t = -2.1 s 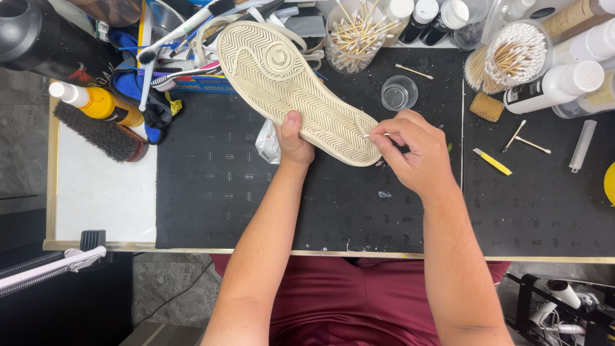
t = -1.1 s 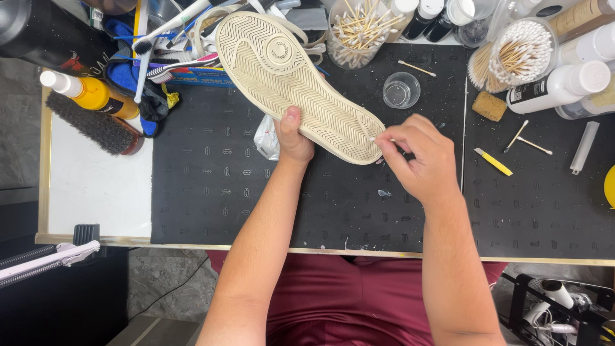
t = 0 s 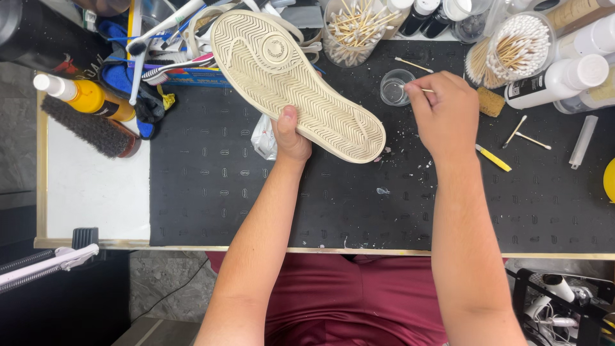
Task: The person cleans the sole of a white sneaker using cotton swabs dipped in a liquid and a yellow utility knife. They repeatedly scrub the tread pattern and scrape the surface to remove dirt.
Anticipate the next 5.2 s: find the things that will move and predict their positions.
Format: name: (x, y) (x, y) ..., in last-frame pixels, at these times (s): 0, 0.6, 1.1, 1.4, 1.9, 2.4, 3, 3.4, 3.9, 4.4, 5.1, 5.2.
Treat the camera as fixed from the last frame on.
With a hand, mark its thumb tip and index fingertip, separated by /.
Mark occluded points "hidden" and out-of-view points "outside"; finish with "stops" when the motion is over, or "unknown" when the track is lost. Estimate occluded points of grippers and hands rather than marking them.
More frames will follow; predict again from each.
wooden cotton swab: (423, 89) (408, 119) (393, 131) (393, 137) (392, 131) (389, 111) (377, 19) hidden hidden hidden hidden hidden
wooden cotton swab: (533, 140) (533, 140) (533, 140) (533, 140) (533, 140) (533, 140) (533, 140) (533, 140) (528, 138) (524, 136) (521, 134) (515, 131)
cotton swab with dark tip: (515, 132) (515, 132) (515, 132) (515, 132) (515, 132) (515, 132) (515, 132) (515, 132) (515, 132) (515, 132) (515, 132) (518, 118)
right hand: (409, 89)/(413, 88) (399, 117)/(401, 118) (373, 133)/(381, 130) (374, 139)/(382, 137) (372, 127)/(379, 128) (371, 109)/(376, 107) (374, 23)/outside (458, 110)/(470, 94) (493, 132)/(496, 123) (523, 141)/(524, 145) (501, 129)/(514, 135) (503, 130)/(512, 132)

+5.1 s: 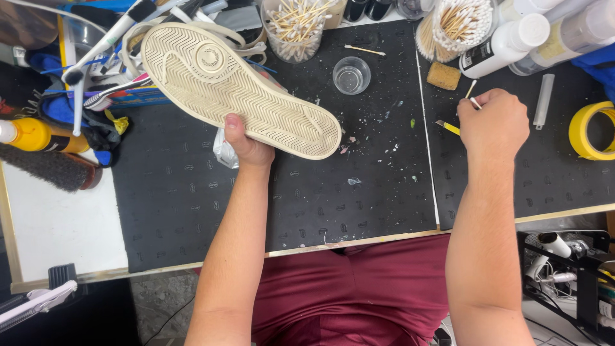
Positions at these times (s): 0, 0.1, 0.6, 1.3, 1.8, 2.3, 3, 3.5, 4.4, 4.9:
wooden cotton swab: (480, 107) (473, 105) (435, 88) (351, 74) (353, 80) (336, 129) (339, 129) (359, 78) (343, 101) (342, 108)
cotton swab with dark tip: (469, 92) (467, 93) (420, 73) hidden hidden (370, 77) stops
left hand: (234, 118)/(255, 75) (235, 117)/(257, 76) (237, 117)/(258, 76) (234, 117)/(247, 75) (237, 115)/(245, 77) (239, 119)/(244, 81) (244, 120)/(240, 86) (262, 136)/(240, 97) (259, 122)/(240, 90) (258, 121)/(242, 93)
right hand: (462, 105)/(476, 109) (464, 105)/(474, 106) (421, 88)/(437, 82) (357, 75)/(353, 73) (360, 84)/(356, 79) (339, 133)/(338, 126) (340, 130)/(339, 124) (361, 81)/(362, 83) (339, 106)/(338, 102) (338, 109)/(336, 106)

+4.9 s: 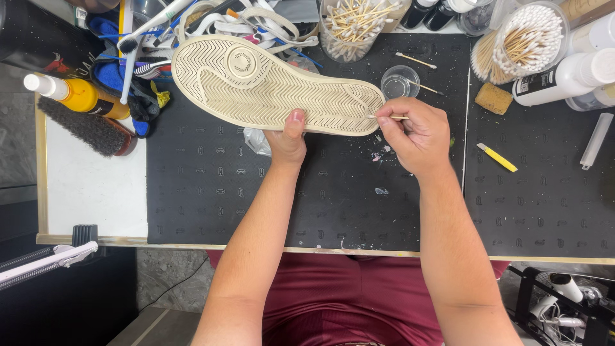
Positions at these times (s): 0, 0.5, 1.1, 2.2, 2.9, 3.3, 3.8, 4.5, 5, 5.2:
white sneaker: (276, 91) (277, 92) (279, 92) (277, 92) (277, 91) (280, 92) (281, 92) (248, 125) (248, 160) (273, 157)
wooden cotton swab: (393, 117) (393, 111) (394, 109) (393, 115) (394, 114) (396, 112) (397, 112) (420, 94) (455, 80) (439, 84)
left hand: (298, 115)/(284, 84) (299, 118)/(287, 85) (302, 116)/(288, 85) (300, 116)/(284, 84) (300, 115)/(286, 86) (306, 116)/(291, 89) (308, 116)/(295, 89) (227, 168)/(222, 121) (256, 209)/(131, 197) (282, 207)/(175, 189)
right hand: (383, 115)/(381, 112) (383, 111)/(382, 108) (381, 110)/(382, 106) (382, 114)/(383, 109) (383, 114)/(384, 110) (384, 114)/(385, 110) (385, 111)/(385, 108) (409, 91)/(411, 89) (455, 80)/(455, 84) (436, 79)/(445, 79)

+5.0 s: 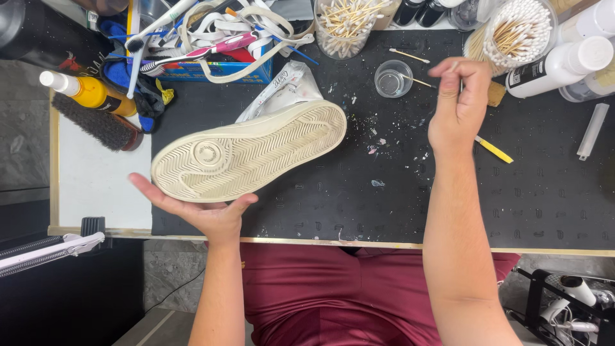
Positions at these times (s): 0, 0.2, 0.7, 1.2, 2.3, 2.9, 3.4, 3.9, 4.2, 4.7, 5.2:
white sneaker: (248, 152) (273, 149) (293, 150) (294, 148) (297, 125) stops
wooden cotton swab: (450, 71) (435, 76) (421, 82) (434, 73) (378, 90) (379, 94) (394, 91) (411, 80) (413, 79) (380, 93) (378, 99)
left hand: (255, 199)/(136, 186) (281, 198)/(178, 180) (296, 193)/(199, 176) (325, 180)/(318, 139) (334, 141)/(306, 86) stops
right hand: (449, 71)/(450, 76) (431, 72)/(440, 72) (405, 87)/(414, 81) (432, 73)/(444, 74) (373, 93)/(374, 89) (369, 95)/(371, 91) (383, 90)/(386, 88) (406, 82)/(408, 79) (403, 77)/(403, 74) (370, 94)/(372, 89) (366, 96)/(370, 91)

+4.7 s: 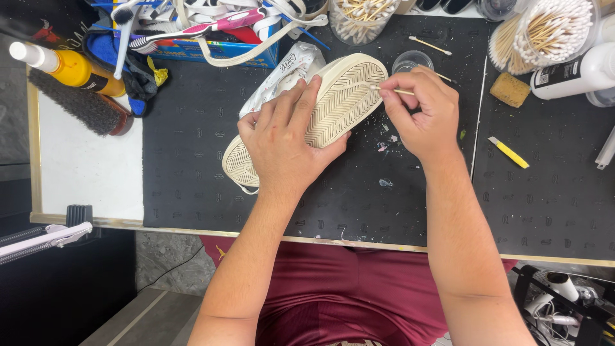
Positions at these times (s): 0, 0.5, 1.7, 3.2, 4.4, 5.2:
wooden cotton swab: (396, 90) (394, 96) (394, 101) (425, 79) (383, 105) (387, 104)
right hand: (384, 90)/(387, 86) (380, 92)/(385, 87) (383, 97)/(389, 94) (418, 77)/(422, 79) (368, 95)/(371, 93) (371, 97)/(374, 93)

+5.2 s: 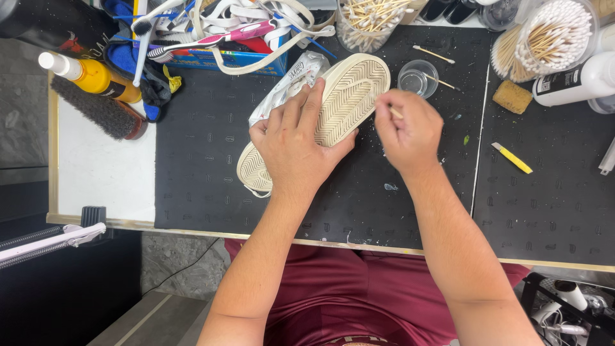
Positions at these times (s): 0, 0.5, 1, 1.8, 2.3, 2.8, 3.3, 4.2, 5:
wooden cotton swab: (394, 111) (393, 112) (392, 112) (380, 124) (403, 108) (423, 84) (383, 115) hidden hidden
right hand: (378, 103)/(382, 100) (375, 102)/(379, 98) (377, 103)/(380, 101) (369, 112)/(371, 109) (390, 96)/(394, 95) (417, 83)/(422, 88) (371, 112)/(376, 106) (358, 116)/(359, 111) (358, 123)/(357, 119)

